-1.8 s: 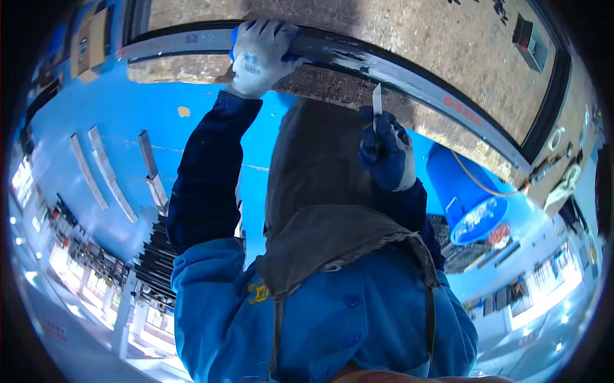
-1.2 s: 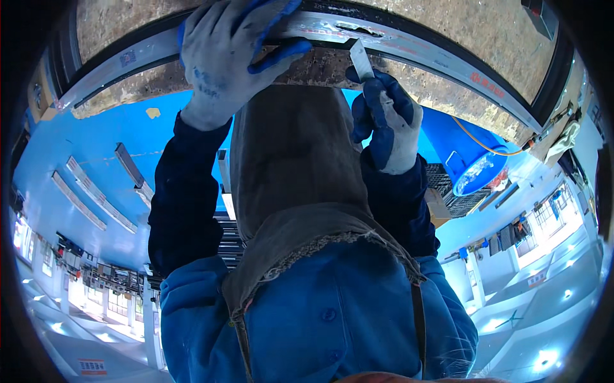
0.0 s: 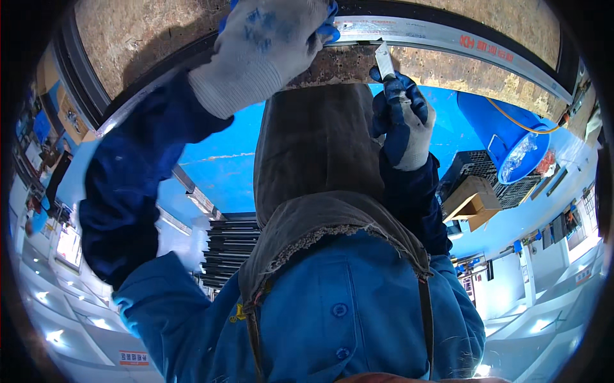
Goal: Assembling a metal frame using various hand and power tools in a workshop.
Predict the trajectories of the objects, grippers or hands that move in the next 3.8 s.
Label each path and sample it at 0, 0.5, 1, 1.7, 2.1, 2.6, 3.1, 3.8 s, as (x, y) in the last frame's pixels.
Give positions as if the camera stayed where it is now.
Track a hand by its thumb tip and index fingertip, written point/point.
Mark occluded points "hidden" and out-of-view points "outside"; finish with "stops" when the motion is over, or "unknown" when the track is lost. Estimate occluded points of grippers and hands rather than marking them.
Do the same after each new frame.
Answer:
small silver knife blade: (385, 63) (376, 67) (410, 81) (402, 54) (372, 76) (271, 47) (427, 82) hidden
strip of protective film: (353, 28) (353, 30) (354, 25) (378, 29) (325, 34) (160, 48) (423, 24) hidden
left hand: (313, 33)/(320, 10) (322, 41)/(313, 11) (326, 31)/(325, 25) (337, 36)/(348, 25) (302, 15)/(295, 9) (150, 98)/(151, 111) (443, 55)/(454, 49) (517, 67)/(513, 40)
right hand: (396, 84)/(378, 77) (394, 88)/(374, 80) (436, 112)/(410, 95) (414, 78)/(396, 66) (379, 96)/(363, 92) (258, 69)/(277, 54) (436, 97)/(458, 80) (544, 171)/(539, 175)

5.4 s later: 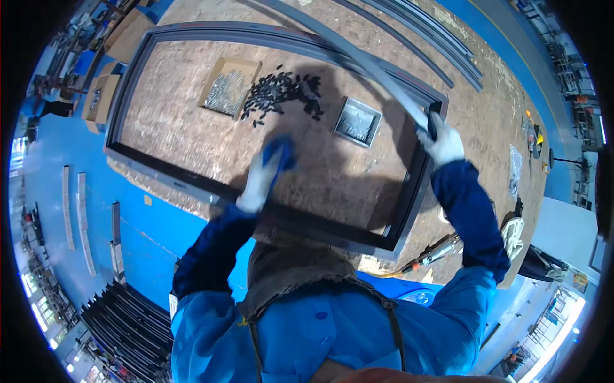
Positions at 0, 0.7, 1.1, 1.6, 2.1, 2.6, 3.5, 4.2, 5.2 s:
long dark grey metal strip: (345, 48) (286, 138) (257, 189) (232, 193) (237, 189) (249, 193) (259, 204) (269, 209) (276, 212)
mallet with black grip: (477, 229) (477, 229) (477, 229) (477, 229) (477, 229) (477, 229) (477, 229) (477, 229) (489, 215)
left hand: (281, 152)/(286, 141) (168, 135)/(169, 94) (188, 177)/(189, 157) (201, 186)/(200, 167) (199, 181)/(201, 161) (189, 173)/(190, 160) (232, 201)/(235, 182) (249, 202)/(250, 190) (255, 206)/(258, 192)

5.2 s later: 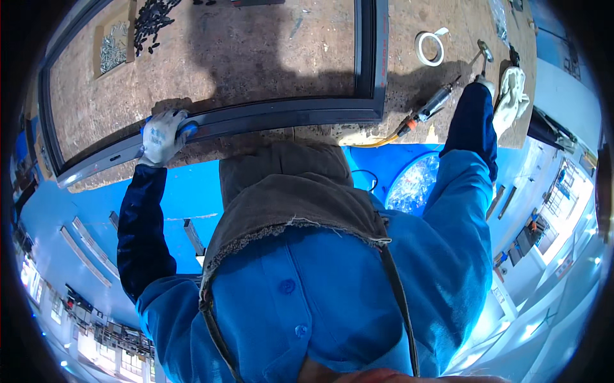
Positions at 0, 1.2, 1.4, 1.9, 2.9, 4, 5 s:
long dark grey metal strip: (216, 119) (224, 102) (218, 105) (213, 107) (203, 107) (213, 112) (191, 109)
mallet with black grip: (485, 63) (352, 121) (372, 119) (369, 88) (91, 137) (253, 65) (357, 198)
left hand: (190, 125)/(187, 109) (194, 113)/(193, 104) (201, 124)/(195, 104) (204, 132)/(194, 101) (223, 124)/(216, 109) (219, 129)/(212, 95) (180, 138)/(181, 105)
right hand: (477, 76)/(479, 83) (374, 159)/(383, 137) (394, 155)/(392, 138) (429, 96)/(425, 98) (169, 65)/(173, 68) (300, 121)/(290, 108) (325, 212)/(318, 198)

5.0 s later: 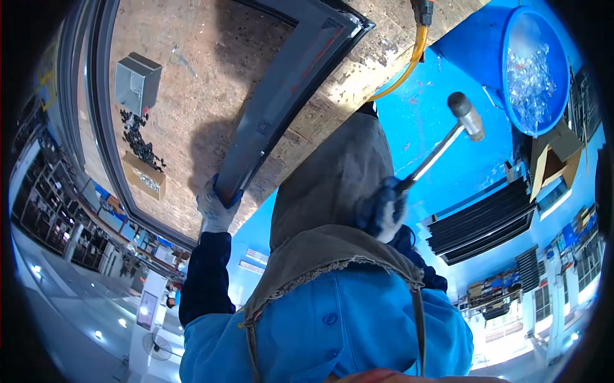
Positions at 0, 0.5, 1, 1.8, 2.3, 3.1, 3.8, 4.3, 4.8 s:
long dark grey metal strip: (245, 153) (256, 142) (262, 168) stops
mallet with black grip: (436, 153) (431, 101) hidden hidden hidden hidden hidden hidden hidden
left hand: (239, 192)/(213, 178) (247, 185)/(221, 165) (305, 118)/(265, 100) (249, 192)/(251, 218) (300, 217)/(287, 210) (259, 239)/(259, 235) (194, 226)/(194, 222) (172, 223)/(173, 220) (165, 214)/(167, 213)
right hand: (400, 194)/(380, 183) (385, 150)/(384, 131) unknown

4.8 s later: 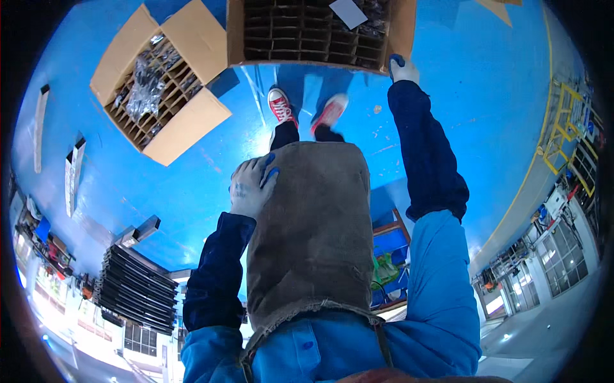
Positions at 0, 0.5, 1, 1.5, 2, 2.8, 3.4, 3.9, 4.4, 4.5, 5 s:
clear plastic bag of hardware: hidden hidden hidden hidden hidden (338, 23) (330, 125) (368, 337) (281, 352) (271, 352) (266, 348)
clear plastic bag of hardware: hidden hidden hidden hidden hidden (380, 51) (400, 201) outside (231, 365) (220, 355) (229, 352)
left hand: (276, 175)/(270, 159) (327, 114)/(321, 103) (345, 36)/(340, 33) (341, 41)/(338, 39) (341, 46)/(337, 45) (331, 23)/(337, 13) (306, 109)/(314, 108) (380, 341)/(371, 332) (286, 350)/(283, 350) (278, 351)/(275, 351) (272, 345)/(270, 345)
right hand: (390, 60)/(396, 60) (372, 39)/(377, 33) (362, 47)/(373, 42) (361, 47)/(362, 41) (356, 51)/(359, 51) (381, 64)/(388, 60) (391, 214)/(400, 193) outside/(299, 380) (232, 363)/(232, 362) (225, 353)/(224, 351) (231, 354)/(228, 349)

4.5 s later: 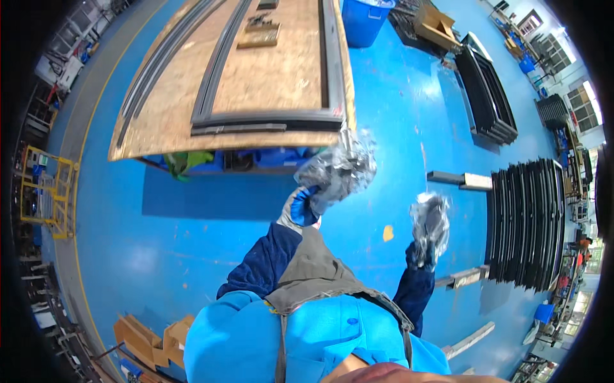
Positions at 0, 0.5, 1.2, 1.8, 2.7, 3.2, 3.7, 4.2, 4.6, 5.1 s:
clear plastic bag of hardware: (339, 170) (412, 75) (354, 6) outside outside outside outside outside outside outside
clear plastic bag of hardware: (430, 225) (477, 119) (415, 23) outside outside stops
left hand: (311, 185)/(323, 178) (392, 85)/(399, 81) (351, 16)/(353, 15) outside outside outside outside outside outside outside
right hand: (426, 211)/(434, 202) (478, 112)/(478, 113) (421, 26)/(414, 26) outside outside outside outside outside outside outside

